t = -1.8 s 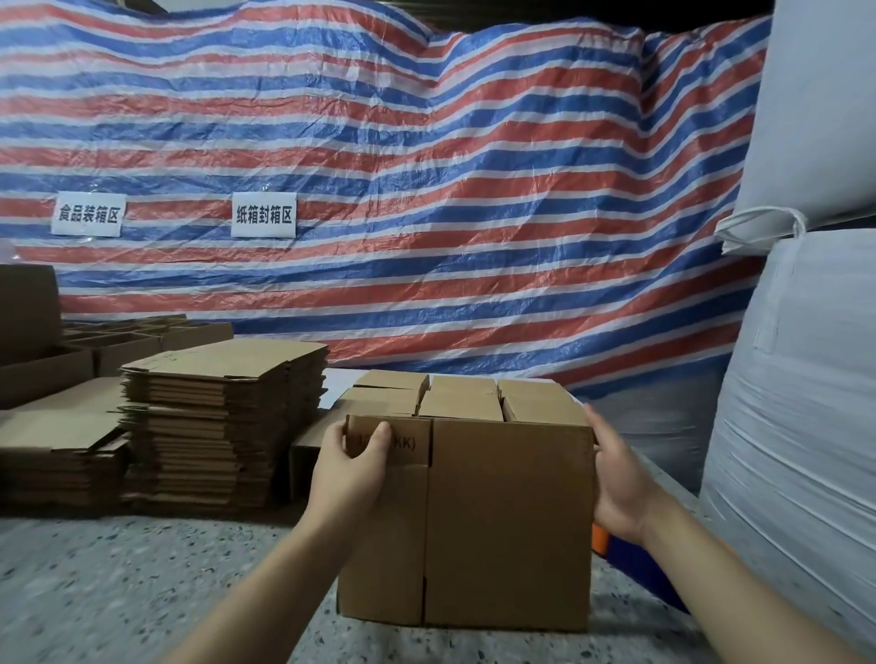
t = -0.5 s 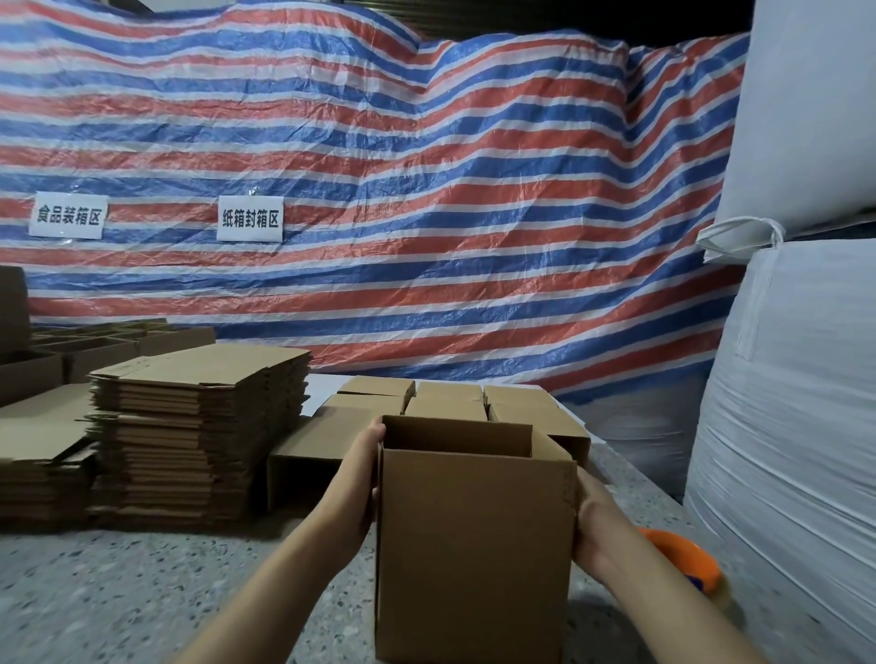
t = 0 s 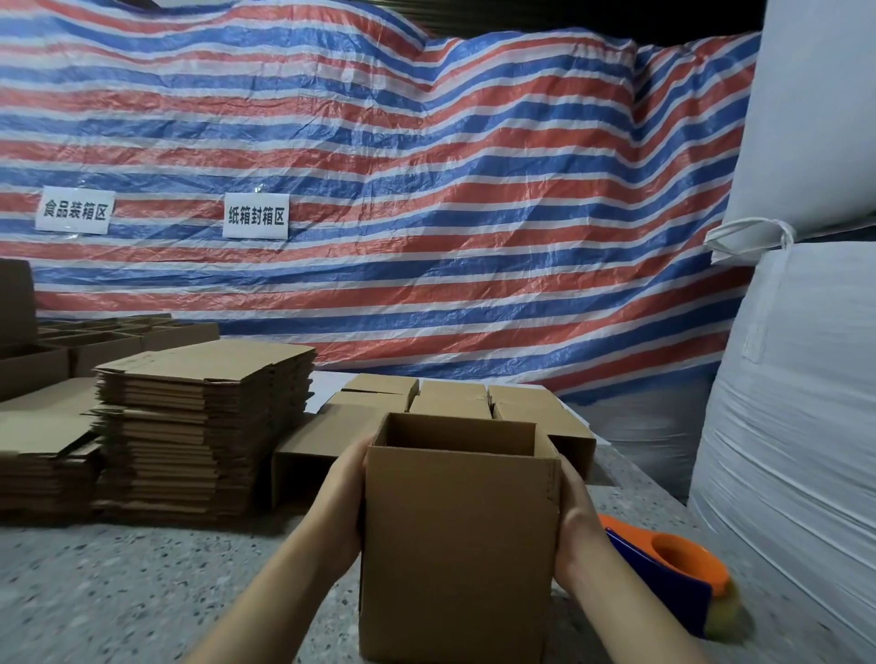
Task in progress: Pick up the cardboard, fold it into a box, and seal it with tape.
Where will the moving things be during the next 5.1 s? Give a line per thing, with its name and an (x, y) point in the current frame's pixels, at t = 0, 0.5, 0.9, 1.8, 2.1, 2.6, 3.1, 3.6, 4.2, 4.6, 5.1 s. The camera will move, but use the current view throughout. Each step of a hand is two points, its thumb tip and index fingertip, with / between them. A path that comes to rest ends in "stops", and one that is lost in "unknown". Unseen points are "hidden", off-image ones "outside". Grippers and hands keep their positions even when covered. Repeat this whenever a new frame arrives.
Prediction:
brown cardboard box: (460, 541) (460, 542) (460, 541) (458, 551) (459, 553) (459, 556) (459, 564) (457, 563) (458, 555) stops
orange and blue tape dispenser: (671, 575) (671, 575) (671, 575) (671, 575) (671, 575) (671, 575) (638, 571) (628, 541) (512, 412) (494, 416) (492, 416)
left hand: (398, 453)/(416, 468) (398, 469)/(410, 460) (385, 437)/(412, 467) (393, 461)/(388, 430) (391, 452)/(396, 415) (471, 460)/(462, 431) (502, 488)/(496, 457) (487, 460)/(492, 458) (405, 384)/(444, 436) (395, 351)/(427, 399) (412, 395)/(421, 396)
right hand: (549, 443)/(508, 467) (560, 441)/(505, 460) (527, 463)/(508, 480) (522, 471)/(508, 444) (523, 468)/(513, 467) (521, 464)/(513, 476) (594, 500)/(618, 503) (602, 526)/(638, 551) (494, 347)/(499, 396) (460, 358)/(472, 395) (456, 360)/(476, 398)

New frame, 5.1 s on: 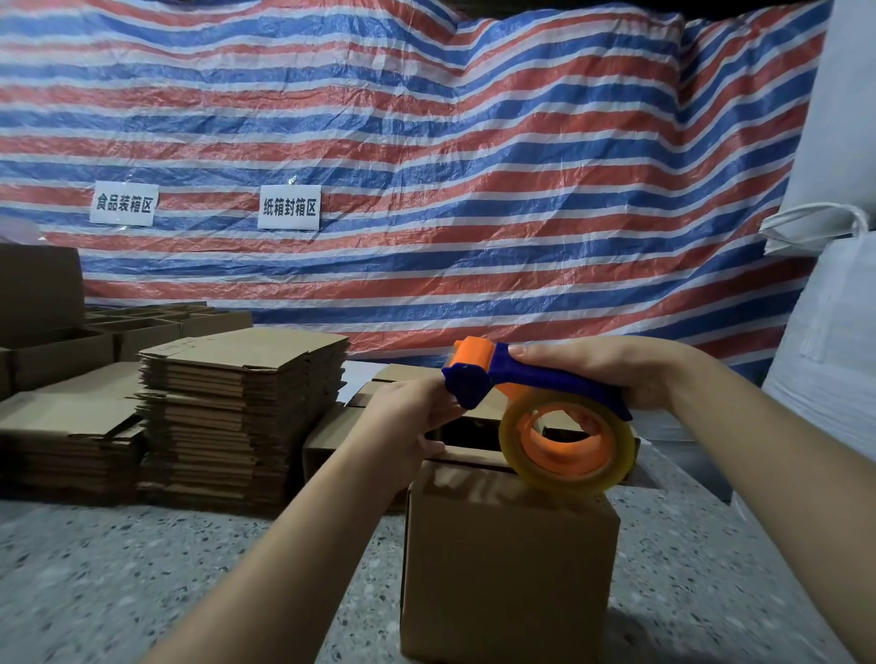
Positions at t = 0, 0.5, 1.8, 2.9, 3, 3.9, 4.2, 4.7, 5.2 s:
orange and blue tape dispenser: (550, 415) (612, 427) (570, 436) (558, 438) (560, 438) (671, 470) (682, 482) (745, 510) (767, 497)
left hand: (456, 389)/(465, 390) (412, 414)/(425, 416) (413, 448)/(416, 478) (440, 460)/(423, 426) (442, 460)/(437, 418) (490, 465)/(467, 449) (565, 532)/(517, 457) (561, 529)/(543, 457) (624, 535)/(585, 469)
right hand: (509, 354)/(524, 394) (558, 373)/(582, 408) (498, 393)/(539, 411) (497, 398)/(538, 418) (497, 397)/(539, 416) (588, 433)/(634, 448) (596, 434)/(630, 463) (649, 464)/(685, 492) (675, 452)/(689, 485)

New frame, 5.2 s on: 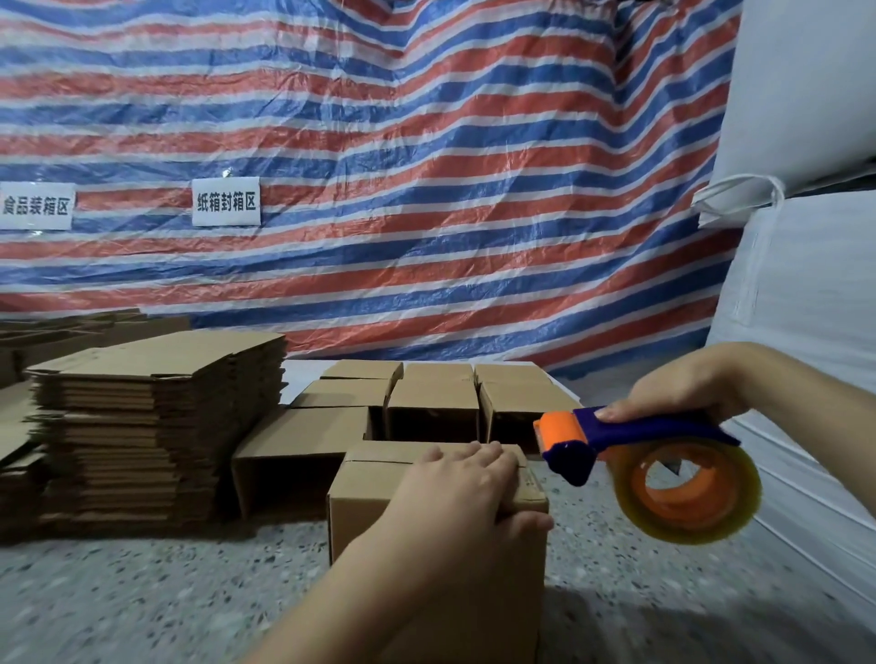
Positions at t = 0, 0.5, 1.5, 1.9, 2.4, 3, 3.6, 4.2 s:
brown cardboard box: (441, 555) (442, 562) (441, 555) (441, 557) (441, 550) (436, 524) (441, 554) (440, 483)
orange and blue tape dispenser: (657, 468) (661, 534) (625, 547) stops
left hand: (550, 516)/(517, 451) (549, 512)/(533, 449) (549, 509)/(530, 454) (549, 506)/(517, 433) (379, 441)/(353, 393) (364, 422)/(371, 429) (373, 456)/(363, 483) (419, 452)/(409, 443)
right hand: (597, 426)/(619, 457) (594, 533)/(633, 500) (541, 375)/(520, 405) (517, 470)/(501, 487) (565, 433)/(531, 425) (509, 408)/(505, 479) (494, 483)/(508, 476) (472, 451)/(491, 447)

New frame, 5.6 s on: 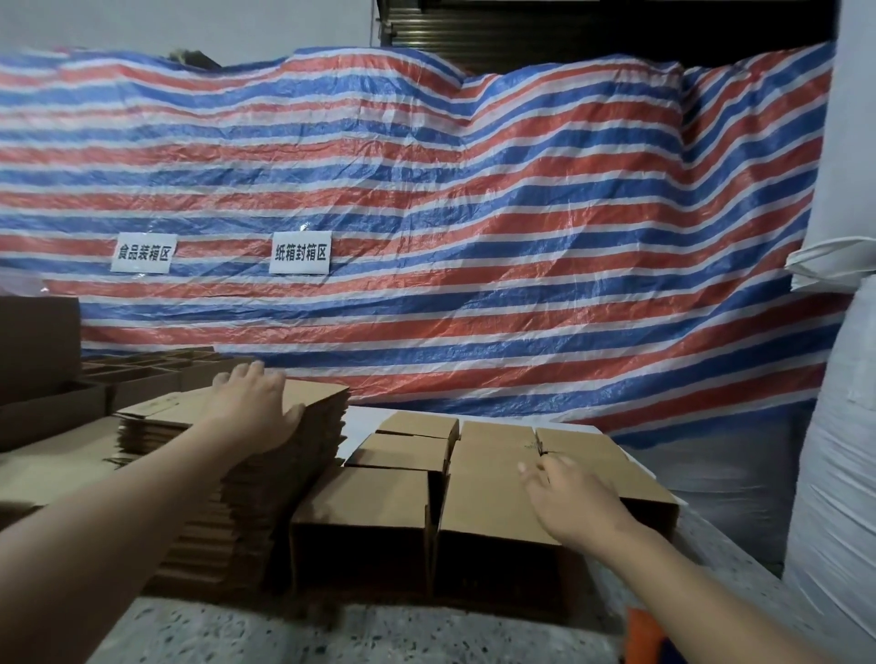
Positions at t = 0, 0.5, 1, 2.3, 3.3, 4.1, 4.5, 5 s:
brown cardboard box: (235, 401) (240, 404) (319, 361) outside outside outside outside outside
left hand: (305, 401)/(283, 374) (291, 430)/(287, 418) (331, 323)/(335, 316) (416, 500)/(421, 515) (428, 495)/(432, 451) (409, 503)/(484, 541) (447, 529)/(488, 566) (472, 555)/(466, 516)
right hand: (521, 462)/(536, 485) (470, 456)/(486, 463) (460, 389)/(482, 387) (614, 507)/(607, 523) (619, 502)/(579, 537) (658, 511)/(588, 535) (665, 525)/(595, 556) (661, 526)/(599, 548)

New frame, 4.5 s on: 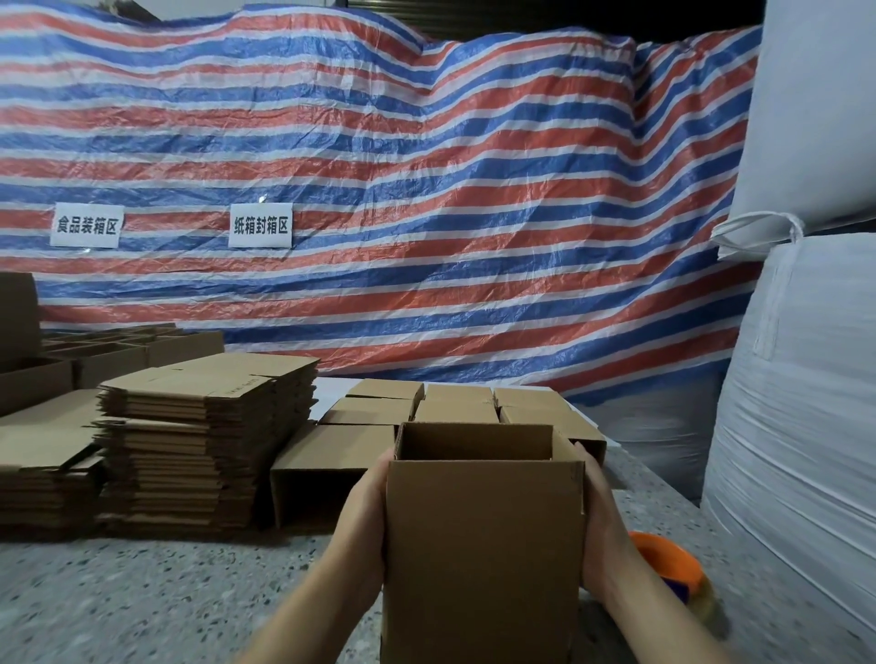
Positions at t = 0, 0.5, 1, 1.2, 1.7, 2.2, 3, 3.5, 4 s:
brown cardboard box: (483, 548) (483, 547) (484, 545) (482, 546) (481, 551) (480, 558) (482, 562) (484, 572) (486, 575)
left hand: (405, 453)/(437, 476) (425, 472)/(421, 445) (418, 477)/(438, 488) (417, 480)/(437, 481) (376, 449)/(429, 464) (418, 470)/(429, 473) (421, 478)/(416, 435) (413, 476)/(418, 469) (512, 516)/(495, 471)
right hand: (577, 443)/(523, 468) (572, 443)/(525, 462) (575, 444)/(519, 466) (545, 459)/(521, 493) (549, 464)/(532, 488) (554, 455)/(516, 467) (541, 476)/(532, 436) (548, 477)/(529, 481) (544, 474)/(529, 481)

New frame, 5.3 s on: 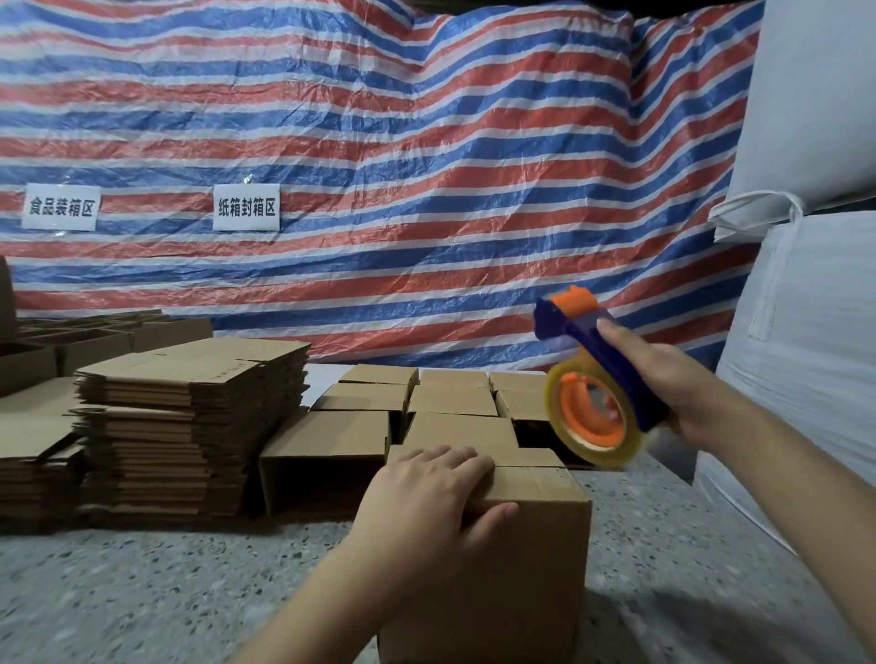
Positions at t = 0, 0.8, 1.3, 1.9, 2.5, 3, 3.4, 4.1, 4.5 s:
orange and blue tape dispenser: (600, 381) (548, 407) (542, 409) (575, 416) (549, 421) (536, 425) stops
left hand: (519, 503)/(499, 452) (431, 336)/(459, 385) (443, 389)/(461, 394) (385, 406)/(409, 413) (375, 416)/(378, 440) (372, 437)/(374, 472) (377, 457)/(384, 492) (351, 477)/(368, 507) (402, 455)/(407, 449)
right hand: (594, 323)/(588, 377) (514, 338)/(518, 382) (508, 339)/(512, 382) (514, 363)/(537, 395) (476, 373)/(515, 398) (461, 388)/(500, 398) stops

